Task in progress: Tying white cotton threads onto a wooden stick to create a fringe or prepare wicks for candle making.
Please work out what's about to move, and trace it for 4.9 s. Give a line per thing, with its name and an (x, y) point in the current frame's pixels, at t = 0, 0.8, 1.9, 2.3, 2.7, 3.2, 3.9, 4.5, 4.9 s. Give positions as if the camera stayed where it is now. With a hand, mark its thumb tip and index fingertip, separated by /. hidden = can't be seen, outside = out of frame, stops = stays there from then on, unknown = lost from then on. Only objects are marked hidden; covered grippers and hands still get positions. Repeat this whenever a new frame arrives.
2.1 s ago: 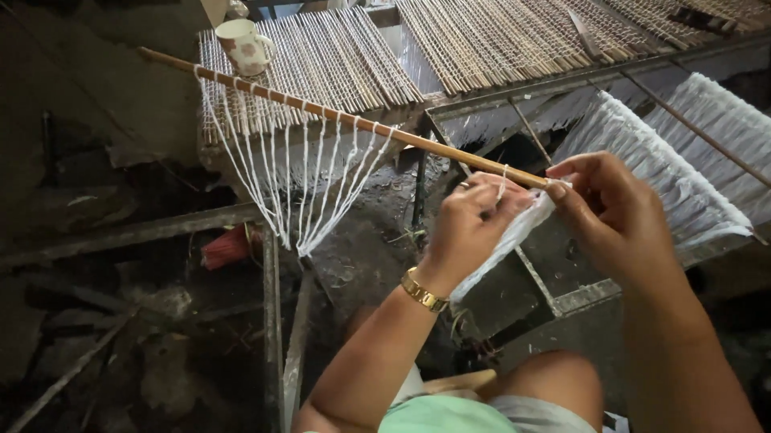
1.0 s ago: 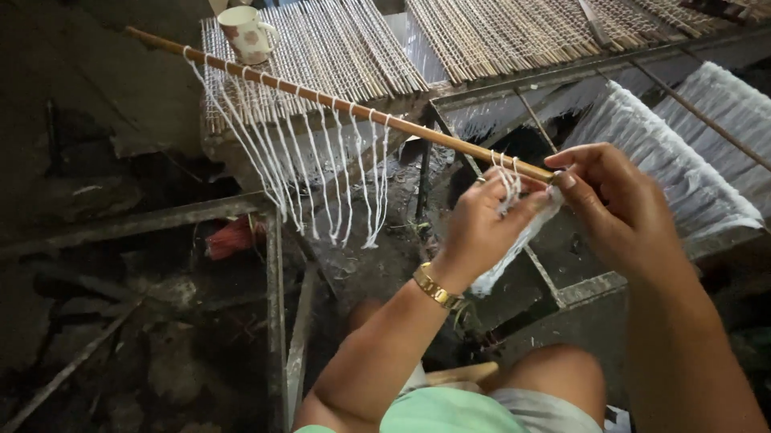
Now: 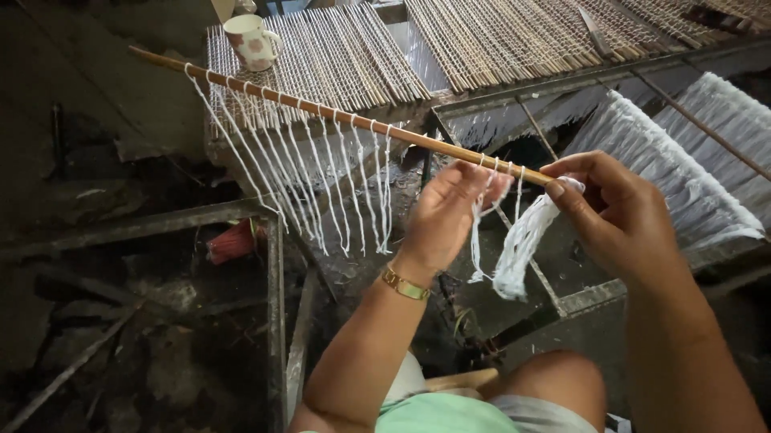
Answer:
wooden stick with hanging white threads: (343, 117) (365, 117) (347, 113) (336, 100) (335, 103) (338, 122) (333, 140) (332, 137) (321, 142)
bundle of white cotton threads: (525, 235) (519, 214) (524, 218) (508, 212) (500, 239) (504, 222) (479, 220) (479, 220) (482, 209)
left hand: (479, 181)/(489, 180) (420, 151)/(423, 164) (527, 199)/(532, 192) (489, 182)/(492, 175) (496, 186)/(508, 187) (493, 175)/(501, 157) (461, 166)/(471, 160) stops
right hand: (552, 186)/(545, 178) (553, 181)/(551, 177) (551, 162)/(536, 162) (543, 174)/(533, 172) (535, 191)/(523, 178) (527, 207)/(529, 202) (572, 192)/(576, 185) (572, 203)/(567, 185) (544, 196)/(562, 177)

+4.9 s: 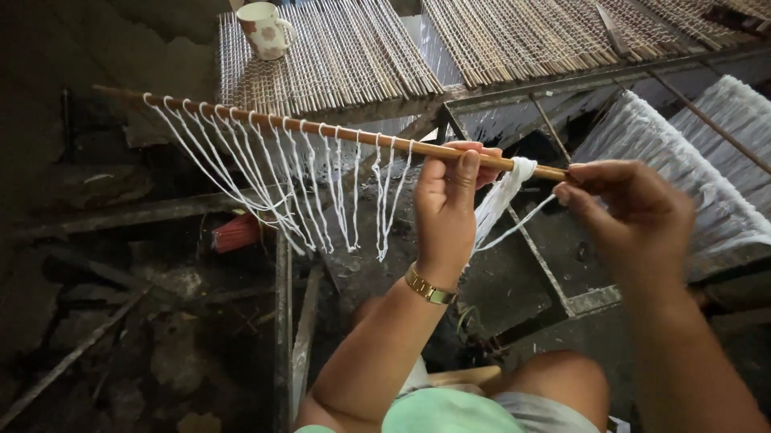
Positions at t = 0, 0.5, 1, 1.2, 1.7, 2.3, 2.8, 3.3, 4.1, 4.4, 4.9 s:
wooden stick with hanging white threads: (335, 132) (329, 132) (339, 137) (331, 127) (323, 126) (326, 118) (336, 104) (326, 137) (280, 103) (302, 107) (286, 107)
bundle of white cotton threads: (496, 204) (504, 203) (513, 238) (506, 217) (502, 229) (522, 230) (518, 227) (525, 235) (570, 290) stops
left hand: (471, 157)/(482, 153) (485, 163)/(492, 158) (526, 200)/(525, 195) (487, 180)/(497, 169) (497, 192)/(502, 180) (527, 206)/(528, 195) (501, 214)/(516, 195) (490, 182)/(504, 177) (443, 141)/(461, 133) (504, 168)/(516, 163) (511, 200)/(517, 188)
right hand: (558, 193)/(578, 174) (571, 191)/(560, 179) (538, 177)/(543, 168) (547, 179)/(541, 166) (559, 176)/(536, 171) (538, 185)/(542, 182) (559, 178)/(546, 171) (583, 214)/(571, 206) (657, 254)/(678, 252) (552, 203)/(532, 163) (537, 191)/(534, 166)

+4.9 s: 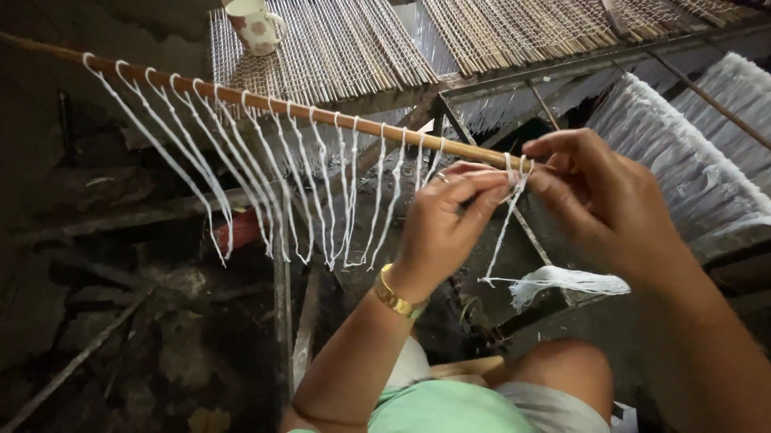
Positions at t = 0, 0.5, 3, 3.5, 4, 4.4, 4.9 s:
wooden stick with hanging white threads: (271, 105) (281, 105) hidden hidden (418, 11) (409, 18) (412, 19)
left hand: (506, 194)/(511, 180) (507, 184)/(498, 175) (406, 278)/(404, 287) (407, 278)/(403, 285) (410, 270)/(406, 281) stops
right hand: (532, 184)/(529, 157) (533, 169)/(538, 168) outside outside (454, 63)/(450, 55) (443, 71)/(439, 65) (444, 71)/(442, 59)

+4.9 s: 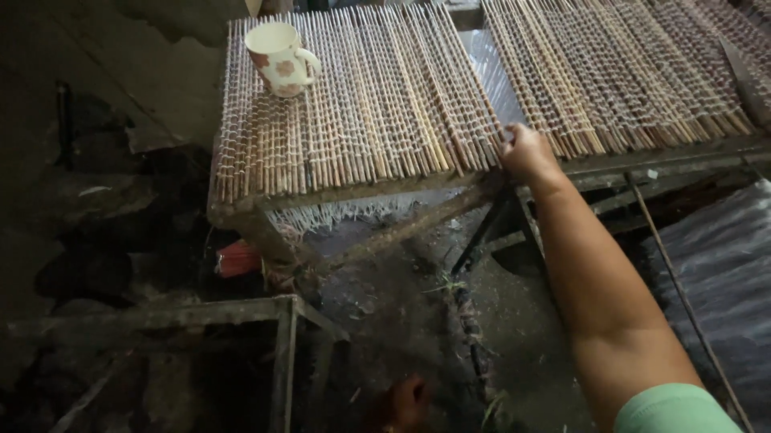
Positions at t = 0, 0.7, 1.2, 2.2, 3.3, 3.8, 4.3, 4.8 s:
thin wooden stick: (684, 298) (684, 298) (640, 285) hidden outside (457, 302) (523, 362) (510, 335)
left hand: (432, 386)/(427, 401) (487, 388)/(486, 389) outside outside outside outside outside outside
right hand: (509, 148)/(507, 129) outside/(738, 424) outside outside outside outside outside outside

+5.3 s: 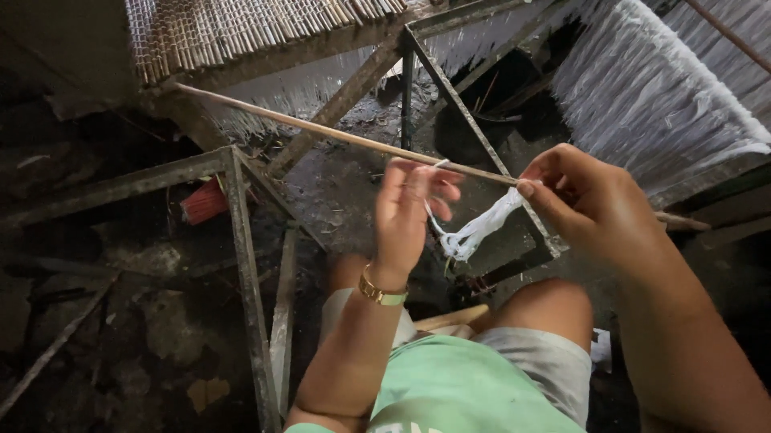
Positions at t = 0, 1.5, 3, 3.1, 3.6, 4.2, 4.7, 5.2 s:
bundle of white cotton threads: (482, 226) (478, 212) (481, 205) (489, 208) (528, 188) (496, 219) (486, 185) (485, 189)
thin wooden stick: (443, 164) (442, 155) (451, 151) (453, 149) (502, 88) (482, 150) (428, 118) (422, 112)
left hand: (421, 173)/(432, 173) (455, 179)/(469, 179) (313, 138)/(324, 146) (334, 137)/(344, 149) (330, 147)/(355, 171) (500, 162)/(515, 148) (490, 167)/(496, 167) (479, 153)/(492, 160)
right hand: (522, 188)/(522, 192) (517, 179)/(518, 182) (564, 175)/(553, 174) (568, 173)/(558, 173) (597, 140)/(590, 141) (521, 171)/(517, 159) (521, 153)/(522, 149) (523, 149)/(522, 145)

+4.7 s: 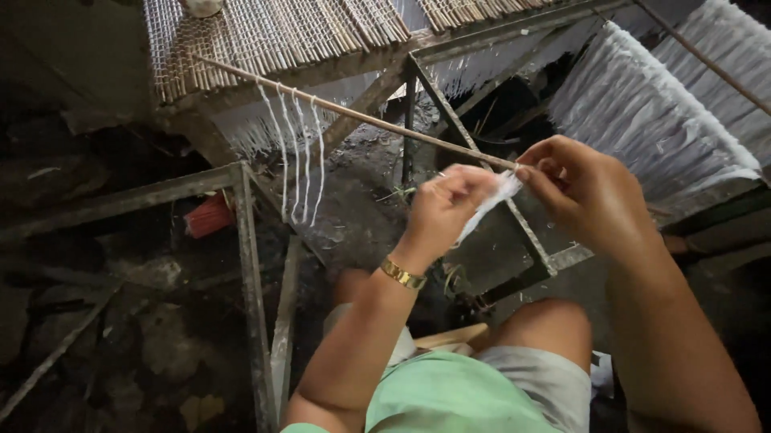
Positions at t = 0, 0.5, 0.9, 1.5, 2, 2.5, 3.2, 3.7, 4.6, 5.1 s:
bundle of white cotton threads: (488, 204) (488, 208) (492, 208) (486, 218) (498, 205) (492, 202) (502, 186) (515, 192) (539, 202) (538, 206)
thin wooden stick: (434, 141) (428, 135) (424, 142) (426, 135) (440, 142) (427, 133) (451, 130) (466, 125) (492, 116) (487, 119)
left hand: (492, 187)/(498, 188) (481, 174)/(493, 181) (495, 182)/(494, 181) (491, 179)/(500, 173) (426, 152)/(429, 156) (443, 152)/(456, 165) (357, 128)/(363, 144) (348, 201)/(360, 205) (357, 110)/(351, 70) (342, 105)/(334, 70)
right hand: (521, 174)/(522, 171) (523, 171)/(522, 168) (520, 176)/(518, 173) (525, 170)/(522, 164) (527, 171)/(527, 168) (516, 165)/(514, 163) (551, 160)/(552, 155) unknown

